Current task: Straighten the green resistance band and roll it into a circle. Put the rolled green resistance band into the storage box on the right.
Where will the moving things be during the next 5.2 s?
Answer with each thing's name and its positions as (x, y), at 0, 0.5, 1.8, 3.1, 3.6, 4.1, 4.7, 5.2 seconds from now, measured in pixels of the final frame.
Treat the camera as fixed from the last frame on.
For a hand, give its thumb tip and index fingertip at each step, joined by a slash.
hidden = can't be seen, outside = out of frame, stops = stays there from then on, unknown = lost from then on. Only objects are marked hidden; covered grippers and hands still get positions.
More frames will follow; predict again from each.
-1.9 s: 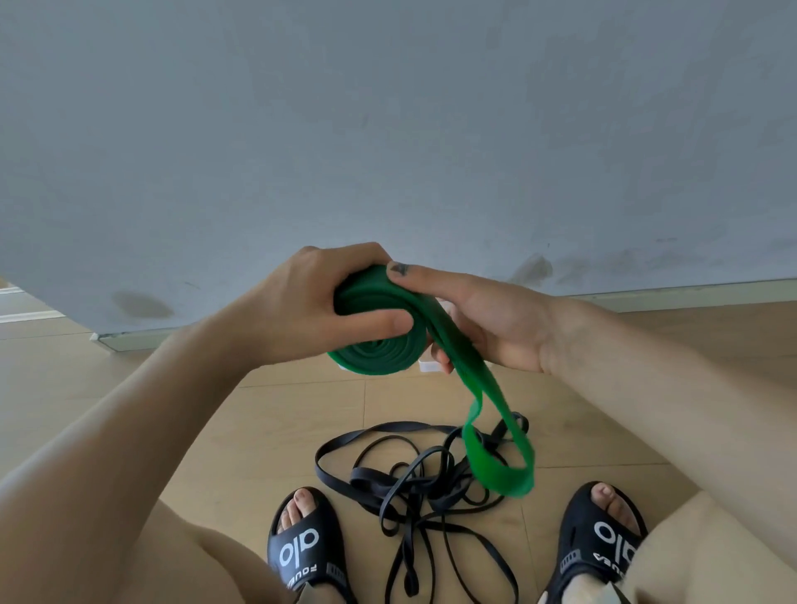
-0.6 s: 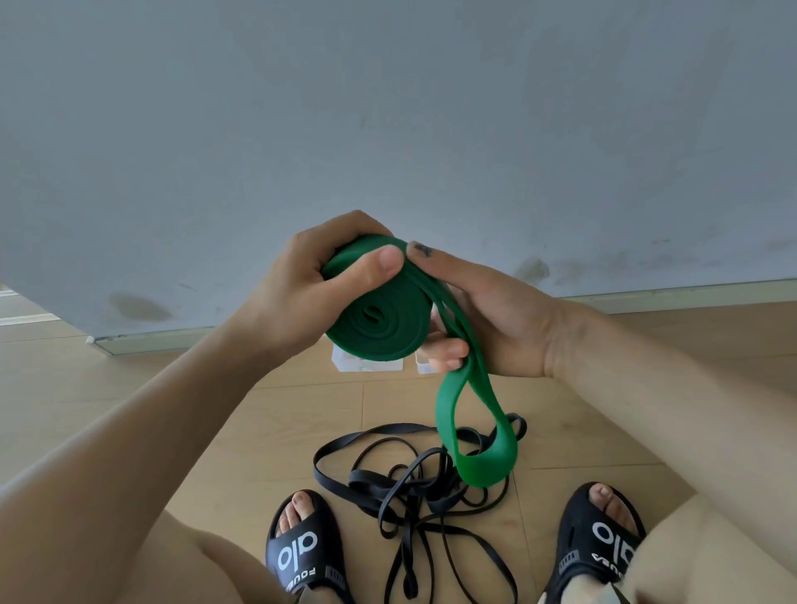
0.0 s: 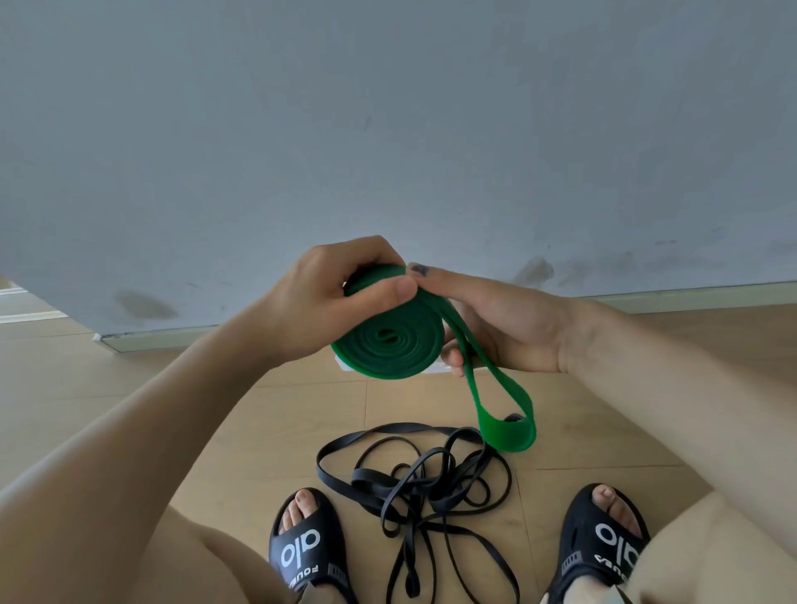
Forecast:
green resistance band: (391, 331) (392, 329) (381, 275) (449, 333) (451, 327) (452, 331) stops
clear plastic storage box with hinged lid: (438, 366) (438, 366) (438, 366) (454, 324) (447, 312) (449, 317) stops
left hand: (409, 280)/(403, 284) (415, 279)/(405, 283) (349, 242)/(374, 268) (450, 347)/(438, 334) (447, 340)/(436, 302) (453, 359)/(436, 305) (453, 359)/(442, 306) (445, 359)/(440, 312)
right hand: (409, 271)/(391, 327) (412, 256)/(398, 334) (405, 257)/(413, 262) (466, 328)/(465, 319) (464, 333)/(467, 341) (468, 336)/(476, 335) (466, 351)/(474, 335) (469, 355)/(473, 337)

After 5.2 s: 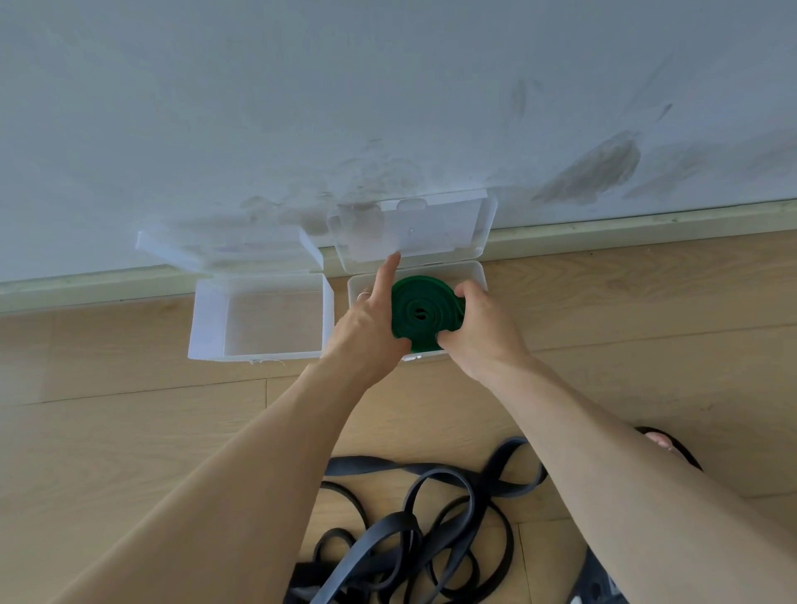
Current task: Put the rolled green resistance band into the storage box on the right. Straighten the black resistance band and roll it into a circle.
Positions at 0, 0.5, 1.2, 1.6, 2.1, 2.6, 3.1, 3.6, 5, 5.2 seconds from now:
green resistance band: (423, 313) (419, 319) (428, 374) stops
wide black resistance band: (398, 523) (398, 523) (390, 517) outside hidden hidden hidden hidden hidden hidden
left hand: (404, 339)/(393, 252) (385, 324)/(390, 276) (385, 602)/(379, 533) outside unknown
right hand: (447, 331)/(454, 296) (454, 325)/(454, 291) (457, 503)/(453, 505) unknown

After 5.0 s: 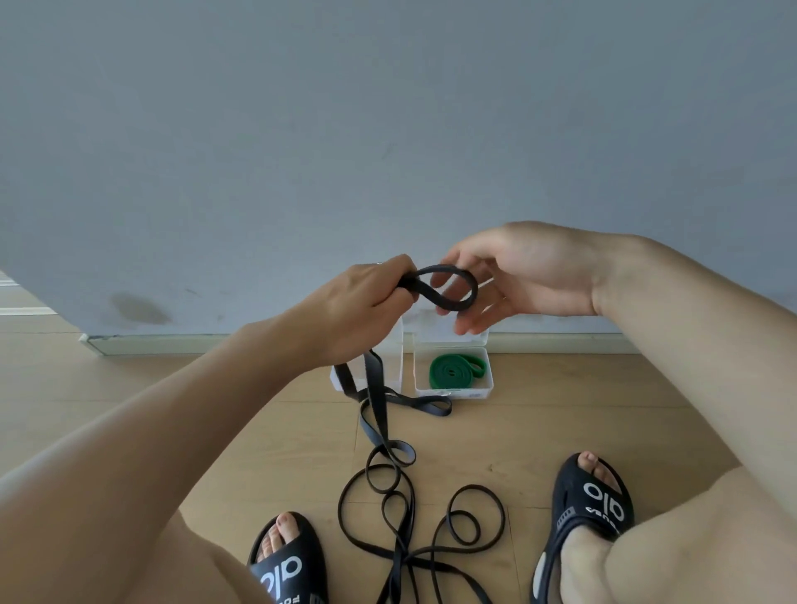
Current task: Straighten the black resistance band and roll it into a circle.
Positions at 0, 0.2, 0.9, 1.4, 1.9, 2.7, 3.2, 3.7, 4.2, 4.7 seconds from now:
wide black resistance band: (375, 367) (373, 368) (401, 351) (396, 351) (377, 337) (356, 375) (375, 344) (358, 358) (355, 378) (382, 363)
left hand: (404, 288)/(406, 302) (414, 293)/(404, 308) (428, 326)/(417, 324) (426, 319)/(418, 320) (403, 290)/(408, 330) (424, 314)/(426, 351) (409, 306)/(395, 332) (412, 324)/(382, 325) (417, 311)/(398, 326) (418, 300)/(413, 328)
right hand: (452, 268)/(434, 297) (426, 256)/(433, 300) (443, 262)/(461, 272) (468, 260)/(478, 270) (487, 239)/(498, 246) (388, 288)/(422, 325) (409, 255)/(428, 262) (417, 287)/(435, 308) (424, 267)/(462, 294) (443, 293)/(454, 306)

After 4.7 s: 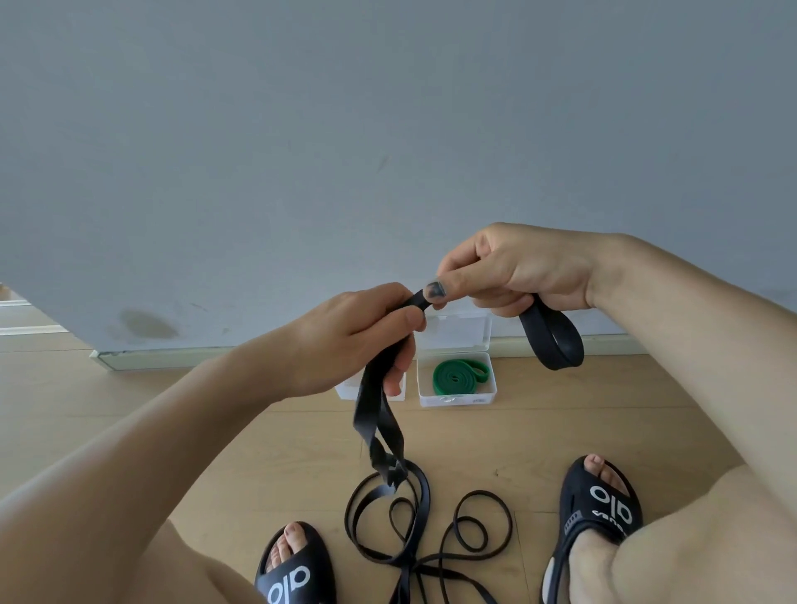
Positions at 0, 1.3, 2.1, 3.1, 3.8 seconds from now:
wide black resistance band: (377, 371) (386, 362) (359, 351) (375, 345) (371, 355)
left hand: (411, 310)/(408, 337) (402, 334)/(386, 341) (375, 305)/(381, 311) (386, 301)/(394, 297) (392, 303)/(407, 309)
right hand: (433, 302)/(446, 314) (423, 306)/(432, 314) (449, 297)/(466, 302) (415, 254)/(438, 274) (403, 279)/(427, 305)

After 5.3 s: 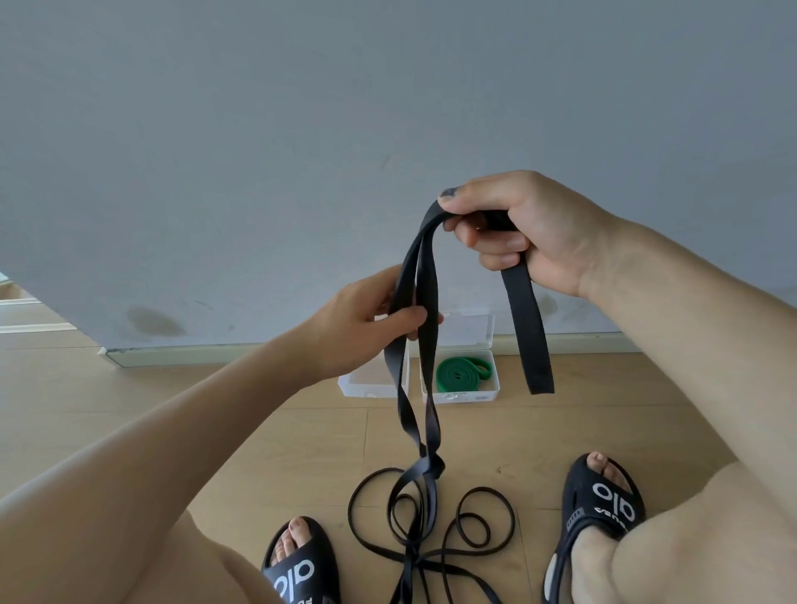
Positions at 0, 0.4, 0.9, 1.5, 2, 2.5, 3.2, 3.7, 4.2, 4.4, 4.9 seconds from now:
wide black resistance band: (425, 293) (406, 299) (388, 263) (390, 284) (351, 361) (372, 326) (383, 324) (398, 319) (412, 309) (415, 298) (420, 280)
left hand: (414, 312)/(424, 305) (392, 284)/(420, 279) (408, 265)/(385, 291) (395, 299)/(397, 304) (411, 318)/(388, 327) (391, 293)/(411, 318) (395, 288)/(429, 317) (390, 309)/(393, 370) (389, 331)/(389, 354) (389, 326)/(394, 358) (388, 302)/(371, 336)
right hand: (443, 206)/(455, 230) (440, 206)/(467, 220) (455, 199)/(486, 209) (457, 251)/(470, 269) (388, 291)/(428, 308) (449, 241)/(486, 248) (395, 280)/(435, 302) (430, 246)/(471, 261) (429, 248)/(468, 263) (433, 245)/(472, 258) (460, 235)/(491, 251)

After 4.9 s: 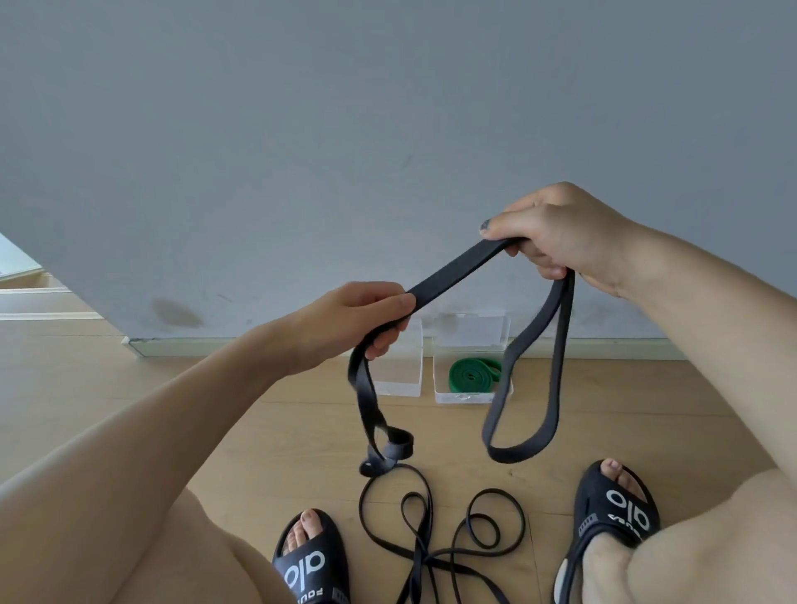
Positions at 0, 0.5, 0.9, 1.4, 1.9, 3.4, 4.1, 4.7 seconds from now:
wide black resistance band: (442, 278) (431, 325) (428, 299) (436, 310) (434, 323) (459, 338) (476, 352) (459, 279)
left hand: (410, 299)/(392, 331) (423, 304)/(417, 346) (404, 311)/(401, 347) (394, 329)/(381, 352) (422, 314)/(412, 350) (414, 338)/(388, 359) (406, 339)/(389, 354) (362, 356)/(381, 341)
right hand: (483, 234)/(515, 251) (409, 300)/(427, 346) (428, 274)/(472, 292) (459, 285)/(494, 306) (412, 303)/(444, 328) (399, 312)/(431, 353) (392, 318)/(415, 352) (420, 266)/(443, 303)

